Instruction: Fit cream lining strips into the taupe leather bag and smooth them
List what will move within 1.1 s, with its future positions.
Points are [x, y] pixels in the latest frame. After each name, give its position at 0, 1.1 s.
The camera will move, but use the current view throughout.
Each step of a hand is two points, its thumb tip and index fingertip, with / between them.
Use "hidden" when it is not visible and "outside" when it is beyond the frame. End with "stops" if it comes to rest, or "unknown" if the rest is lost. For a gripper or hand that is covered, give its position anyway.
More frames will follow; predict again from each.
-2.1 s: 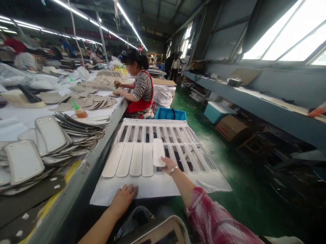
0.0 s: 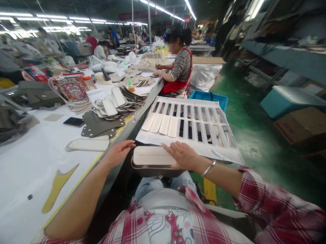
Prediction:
cream lining strip with taupe fabric: [154, 156] [163, 163]
left hand: [132, 150]/[136, 144] [159, 163]/[159, 163]
right hand: [169, 166]/[163, 145] [165, 166]/[162, 153]

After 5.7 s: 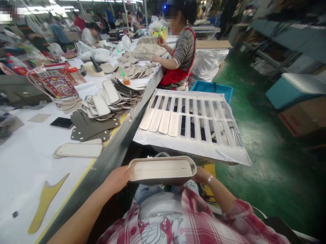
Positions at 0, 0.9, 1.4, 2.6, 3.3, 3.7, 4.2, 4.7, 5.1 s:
cream lining strip with taupe fabric: [162, 169] [162, 170] [163, 170] [163, 169] [157, 173] [155, 172] [155, 172] [159, 170] [161, 172]
taupe leather bag: [162, 179] [162, 179] [163, 180] [163, 178] [157, 177] [155, 176] [155, 176] [159, 178] [161, 175]
left hand: [132, 168]/[129, 177] [126, 163]/[132, 175] [133, 167]/[129, 176] [153, 175]/[152, 173] [179, 189]/[184, 175] [179, 188]/[183, 174] [182, 190]/[185, 174] [131, 169]/[125, 174] [150, 161]/[154, 150]
right hand: [193, 159]/[191, 169] [193, 170]/[192, 174] [194, 171]/[193, 172] [192, 166]/[195, 174] [191, 171]/[195, 176] [191, 170]/[195, 177] [187, 166]/[194, 173] [183, 168]/[193, 174] [187, 164]/[188, 159]

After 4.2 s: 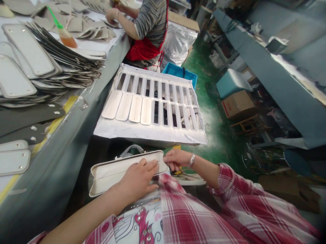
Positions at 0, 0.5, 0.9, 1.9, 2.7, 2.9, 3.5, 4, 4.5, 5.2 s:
cream lining strip with taupe fabric: [126, 174] [134, 169] [134, 172] [134, 173] [132, 176] [131, 175] [130, 173] [127, 173] [127, 171] [131, 167]
taupe leather bag: [126, 178] [136, 177] [134, 175] [134, 178] [134, 180] [133, 180] [129, 164] [127, 166] [128, 171] [133, 173]
left hand: [159, 187]/[161, 168] [89, 181]/[81, 188] [118, 164]/[123, 148] [121, 166]/[136, 160] [94, 176]/[110, 166] [93, 174]/[107, 165] [144, 186]/[147, 176] [151, 179]/[150, 181] [152, 174]/[150, 175] [134, 177]/[132, 181]
right hand: [163, 160]/[169, 164] [159, 163]/[168, 166] [162, 157]/[163, 150] [152, 157]/[147, 156] [109, 164]/[105, 167] [104, 167]/[102, 169] [165, 173]/[161, 166] [167, 175]/[166, 177] [161, 171]/[164, 183] [143, 172]/[137, 187]

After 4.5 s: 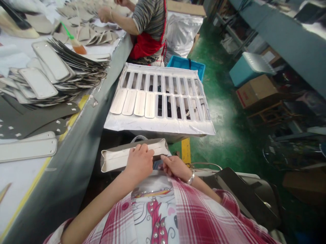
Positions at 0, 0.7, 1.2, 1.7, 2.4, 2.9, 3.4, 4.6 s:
taupe leather bag: [133, 156] [138, 158] [134, 160] [135, 159] [140, 159] [140, 159] [140, 159] [130, 153]
yellow forked smoothing tool: [4, 194] [4, 194] [4, 194] [4, 194] [4, 194] [66, 181] [123, 169] [168, 144]
left hand: [152, 157]/[150, 158] [136, 158]/[134, 162] [114, 162]/[113, 164] [108, 163]/[109, 165] outside unknown
right hand: [162, 155]/[165, 166] [145, 156]/[140, 168] [134, 159]/[127, 171] [119, 159]/[114, 175] [94, 180]/[98, 193] [100, 198]/[107, 202] [128, 166]/[121, 174] [160, 132]/[166, 137]

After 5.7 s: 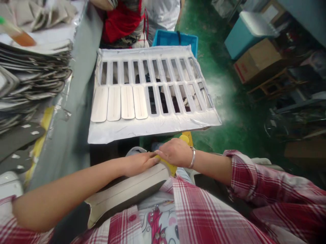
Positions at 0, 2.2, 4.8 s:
cream lining strip with taupe fabric: [128, 191] [123, 196] [120, 196]
taupe leather bag: [130, 201] [118, 184] [123, 197]
yellow forked smoothing tool: [169, 163] [183, 182] [164, 141]
left hand: [159, 159]/[163, 159] [159, 183]/[168, 155] [163, 187]/[160, 162]
right hand: [155, 154]/[163, 156] [171, 175]/[172, 174] [150, 134]/[153, 135]

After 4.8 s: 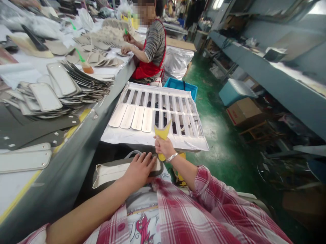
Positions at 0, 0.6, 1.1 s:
right hand: [155, 133]/[156, 136] [154, 130]/[153, 132] [148, 141]/[147, 138]

